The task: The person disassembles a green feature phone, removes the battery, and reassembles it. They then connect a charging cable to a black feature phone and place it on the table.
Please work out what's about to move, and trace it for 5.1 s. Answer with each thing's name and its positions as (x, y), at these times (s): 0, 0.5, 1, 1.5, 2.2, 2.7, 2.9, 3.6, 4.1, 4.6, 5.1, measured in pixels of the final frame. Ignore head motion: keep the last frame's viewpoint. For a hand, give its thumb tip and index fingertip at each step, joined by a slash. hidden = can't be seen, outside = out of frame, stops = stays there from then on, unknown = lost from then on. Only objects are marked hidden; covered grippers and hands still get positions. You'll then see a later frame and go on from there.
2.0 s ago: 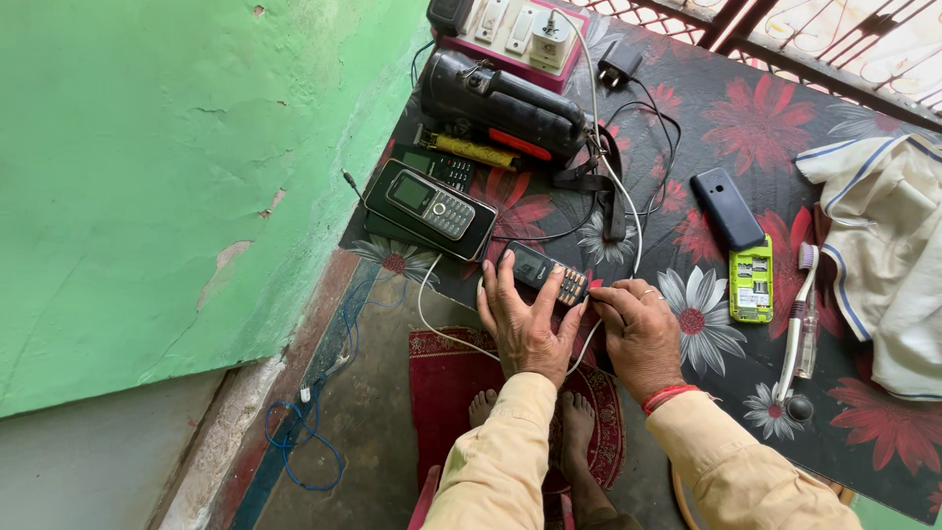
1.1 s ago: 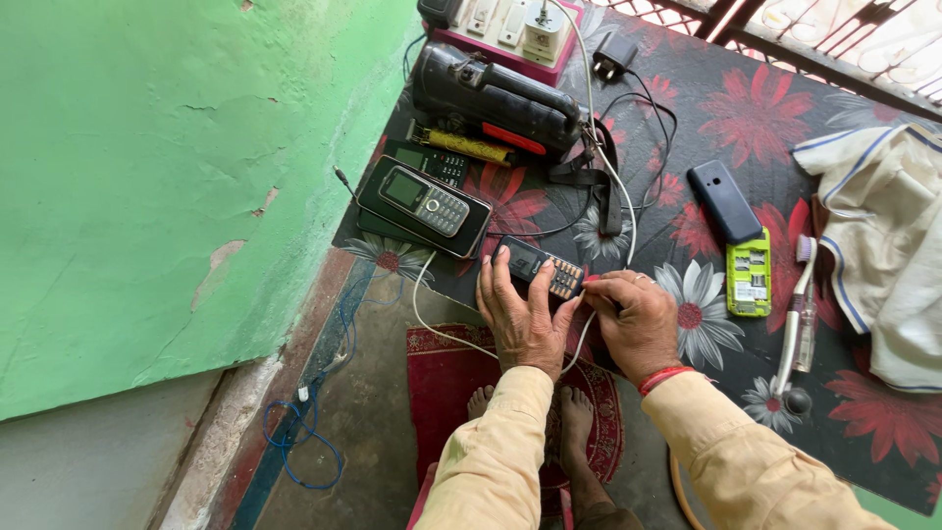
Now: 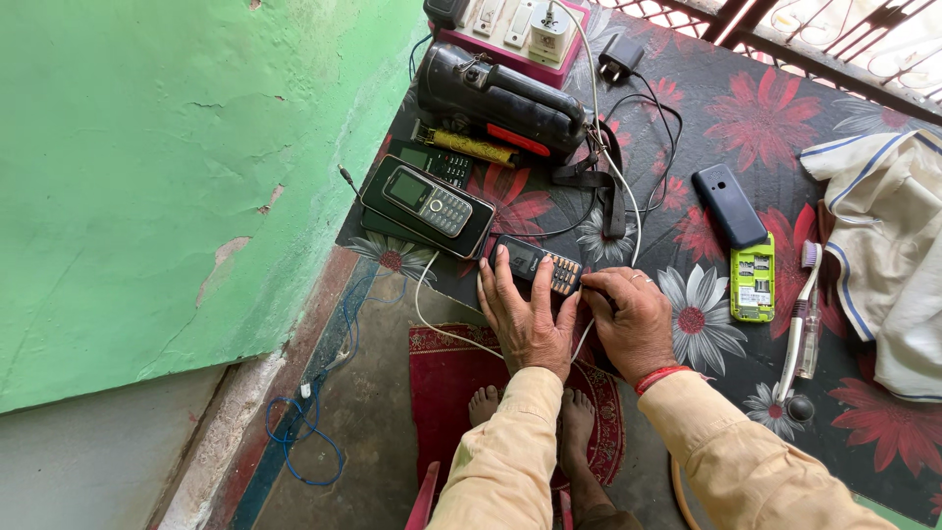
black feature phone with copper keys: (537, 265) (537, 262) (538, 263) (536, 261) (537, 257) (540, 252) (542, 251) (541, 249) (541, 245) (545, 232) (545, 231)
black charging cable: (667, 168) (667, 162) (670, 162) (670, 162) (670, 162) (674, 152) (671, 153) (667, 151) (672, 146) stops
dark blue phone back cover: (729, 206) (729, 206) (721, 202) (763, 305) (785, 319) (803, 330) stops
left hand: (578, 291)/(550, 257) (578, 288)/(546, 250) (580, 290)/(553, 254) (578, 288)/(550, 250) (580, 283)/(549, 246) (577, 284)/(550, 241) (576, 284)/(549, 243) (576, 284)/(553, 242) (576, 284)/(558, 241) (586, 272)/(565, 228) (588, 262)/(559, 228)
right hand: (588, 289)/(588, 278) (586, 289)/(589, 270) (707, 201)/(718, 167) (738, 310)/(751, 285) (720, 310)/(746, 281) (583, 283)/(582, 250) (590, 281)/(594, 251) (588, 274)/(590, 264) (588, 271)/(591, 261) (593, 258)/(594, 248) (597, 250)/(593, 232)

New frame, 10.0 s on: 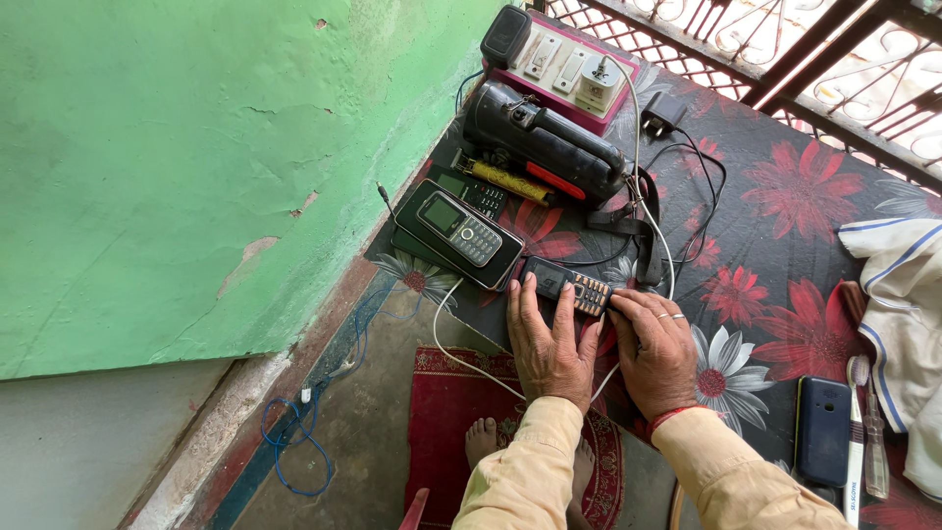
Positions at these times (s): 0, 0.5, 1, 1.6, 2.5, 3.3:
left hand: (599, 321)/(569, 284) (590, 324)/(564, 283) (562, 294)/(531, 234) (542, 264)/(498, 210) (551, 265)/(509, 213) (566, 267)/(528, 209)
right hand: (614, 313)/(616, 297) (609, 310)/(617, 274) (571, 287)/(583, 232) (551, 266)/(565, 207) (558, 271)/(571, 207) (570, 278)/(588, 212)

